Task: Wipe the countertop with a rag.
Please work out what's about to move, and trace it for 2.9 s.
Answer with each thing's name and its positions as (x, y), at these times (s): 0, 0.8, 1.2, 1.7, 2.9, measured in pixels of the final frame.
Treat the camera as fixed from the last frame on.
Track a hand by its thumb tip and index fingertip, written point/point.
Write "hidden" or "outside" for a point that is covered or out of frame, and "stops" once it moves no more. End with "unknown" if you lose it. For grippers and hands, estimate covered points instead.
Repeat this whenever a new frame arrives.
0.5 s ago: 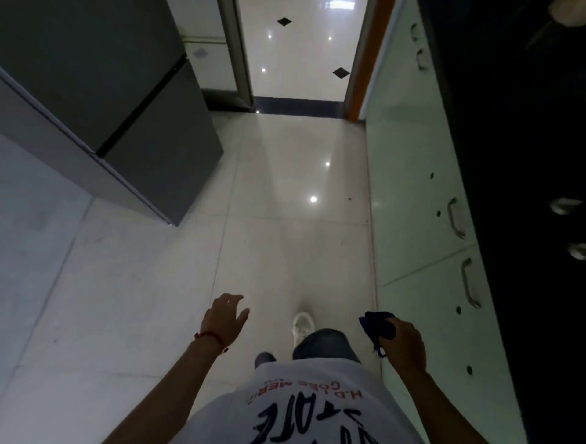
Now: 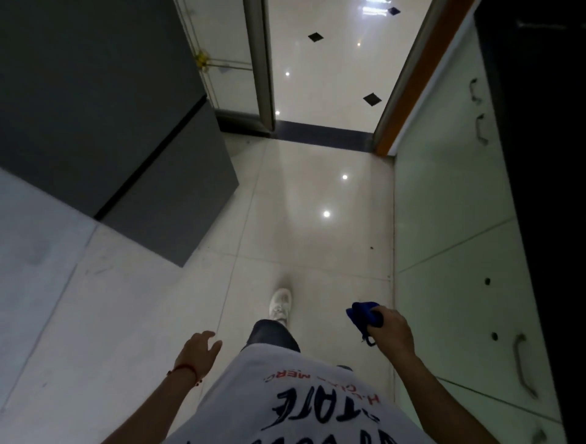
blue rag: (363, 317) (410, 224) (451, 160) (564, 127) outside
left hand: (219, 343)/(212, 336) (318, 157)/(312, 156) (382, 127)/(379, 125) (524, 81)/(522, 89) (559, 95)/(549, 104)
right hand: (370, 328)/(370, 313) (415, 232)/(413, 229) (449, 166)/(457, 162) (557, 129)/(580, 129) outside

